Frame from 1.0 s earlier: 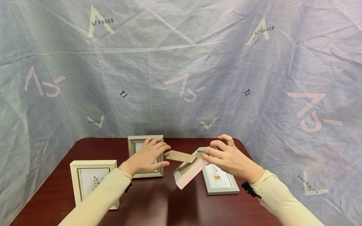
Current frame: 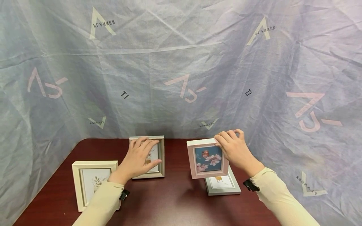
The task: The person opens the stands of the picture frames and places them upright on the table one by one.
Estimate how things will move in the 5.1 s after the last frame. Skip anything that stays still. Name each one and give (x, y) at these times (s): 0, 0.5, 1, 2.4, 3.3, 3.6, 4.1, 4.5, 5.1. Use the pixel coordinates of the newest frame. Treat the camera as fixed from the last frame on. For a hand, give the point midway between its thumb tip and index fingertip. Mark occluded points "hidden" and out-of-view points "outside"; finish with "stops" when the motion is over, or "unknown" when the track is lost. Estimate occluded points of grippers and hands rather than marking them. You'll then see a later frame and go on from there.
pink picture frame: (208, 159) (208, 157) (198, 156) (187, 162) (184, 165) stops
left hand: (160, 151) (160, 152) (168, 158) (172, 166) (170, 171) (170, 171) (170, 171) (171, 169) (179, 172)
right hand: (216, 141) (216, 139) (206, 138) (194, 143) (192, 148) (191, 148) (191, 148) (193, 146) (211, 140)

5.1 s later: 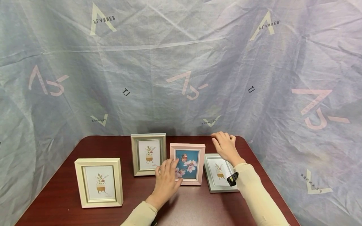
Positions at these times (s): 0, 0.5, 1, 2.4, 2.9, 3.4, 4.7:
pale blue-green picture frame: (221, 172) (221, 172) (221, 172) (224, 166) (231, 153) (234, 142) (215, 141)
left hand: (180, 170) (189, 178) (200, 191) (203, 194) (199, 178) (190, 152) (165, 136)
right hand: (213, 138) (227, 147) (232, 162) (234, 158) (241, 143) (246, 129) (220, 128)

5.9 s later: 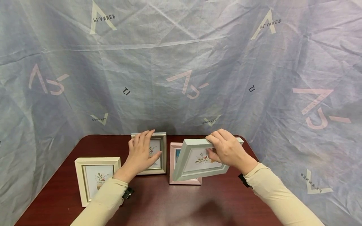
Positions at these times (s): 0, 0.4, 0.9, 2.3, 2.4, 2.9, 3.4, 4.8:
pale blue-green picture frame: (206, 159) (208, 168) (208, 170) (206, 157) (206, 157) (206, 156) (200, 161) (191, 169)
left hand: (158, 142) (165, 148) (165, 149) (161, 150) (161, 151) (162, 152) (173, 149) (187, 157)
right hand: (209, 142) (204, 151) (203, 157) (218, 149) (219, 148) (220, 147) (214, 150) (200, 157)

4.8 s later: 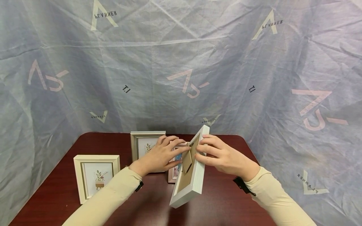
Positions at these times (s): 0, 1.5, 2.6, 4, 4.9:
pale blue-green picture frame: (191, 168) (194, 165) (190, 142) (205, 137) (225, 154)
left hand: (186, 156) (184, 153) (158, 133) (177, 141) (202, 141)
right hand: (200, 156) (203, 154) (213, 132) (230, 131) (249, 151)

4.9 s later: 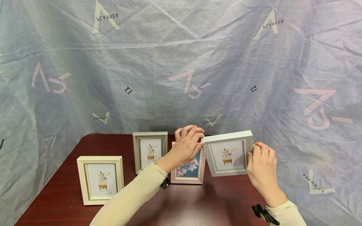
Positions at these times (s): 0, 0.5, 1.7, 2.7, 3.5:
pale blue-green picture frame: (227, 154) (225, 167) (220, 184) stops
left hand: (204, 141) (207, 148) (207, 162) stops
right hand: (251, 151) (245, 168) (240, 185) (240, 184) (246, 177)

